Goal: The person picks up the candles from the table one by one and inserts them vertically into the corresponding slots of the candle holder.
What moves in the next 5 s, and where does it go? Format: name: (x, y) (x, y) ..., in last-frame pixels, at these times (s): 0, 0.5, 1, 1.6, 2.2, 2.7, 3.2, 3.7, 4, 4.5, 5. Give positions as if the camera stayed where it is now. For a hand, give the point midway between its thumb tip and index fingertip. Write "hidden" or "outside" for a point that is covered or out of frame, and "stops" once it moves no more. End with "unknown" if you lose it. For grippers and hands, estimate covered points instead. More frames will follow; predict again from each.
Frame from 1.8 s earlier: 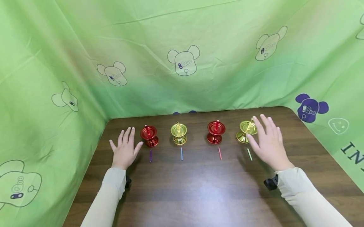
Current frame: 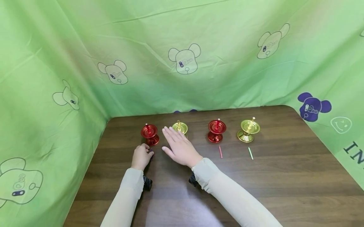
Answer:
purple candle: hidden hidden hidden (144, 146) (142, 139) (140, 130) (143, 122) (145, 120) stops
left hand: (161, 151) (159, 151) (158, 153) (156, 148) (153, 137) (149, 127) (152, 120) (153, 116) stops
right hand: (172, 138) (165, 136) stops

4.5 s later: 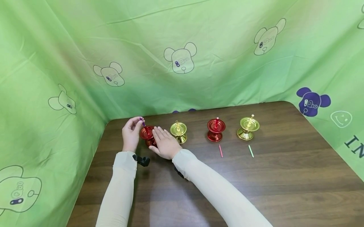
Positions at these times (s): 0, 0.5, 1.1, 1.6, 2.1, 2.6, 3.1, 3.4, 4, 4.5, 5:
left hand: (152, 119) (152, 119) (152, 119) (153, 119) (152, 120) (153, 121) (148, 126) (149, 130) (153, 135) (167, 135) (178, 133)

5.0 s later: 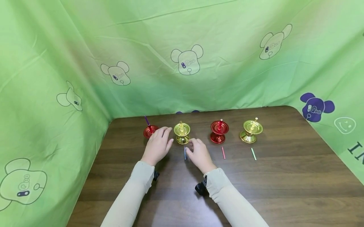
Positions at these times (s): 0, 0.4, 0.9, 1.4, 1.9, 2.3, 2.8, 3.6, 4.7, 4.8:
blue candle: (185, 154) (185, 154) (185, 155) (186, 154) (187, 152) (189, 150) (190, 147) (192, 148) (192, 136) (191, 135)
left hand: (182, 133) (186, 136) (188, 137) unknown
right hand: (197, 145) (195, 149) (194, 149) (195, 151) (196, 152) (196, 152) (198, 148) (200, 143) (200, 130) (200, 130)

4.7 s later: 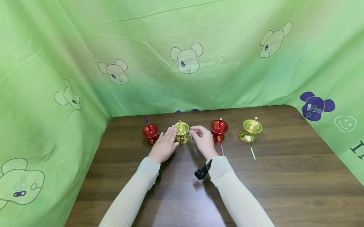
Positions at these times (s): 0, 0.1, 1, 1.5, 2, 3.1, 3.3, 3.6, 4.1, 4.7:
blue candle: (191, 136) (191, 134) (188, 125) (185, 119) (182, 118) (180, 119) stops
right hand: (199, 130) (200, 129) (197, 118) (195, 114) (192, 112) (189, 114) stops

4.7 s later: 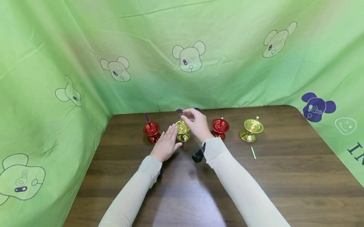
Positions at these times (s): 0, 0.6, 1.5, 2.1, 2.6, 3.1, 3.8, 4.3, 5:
right hand: (192, 114) (205, 118) (233, 132) (235, 137) (235, 143) (233, 147) (233, 148) stops

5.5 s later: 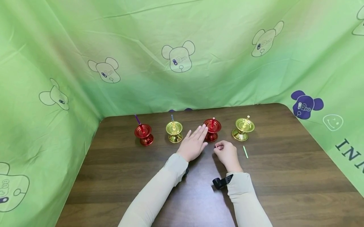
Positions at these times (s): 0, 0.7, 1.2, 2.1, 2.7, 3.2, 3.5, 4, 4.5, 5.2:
pink candle: (217, 148) (221, 146) (221, 143) (222, 134) (223, 123) (221, 116) (217, 114) (215, 113) stops
right hand: (226, 147) (230, 142) (231, 139) (233, 131) (233, 120) (231, 112) (228, 109) (226, 108) stops

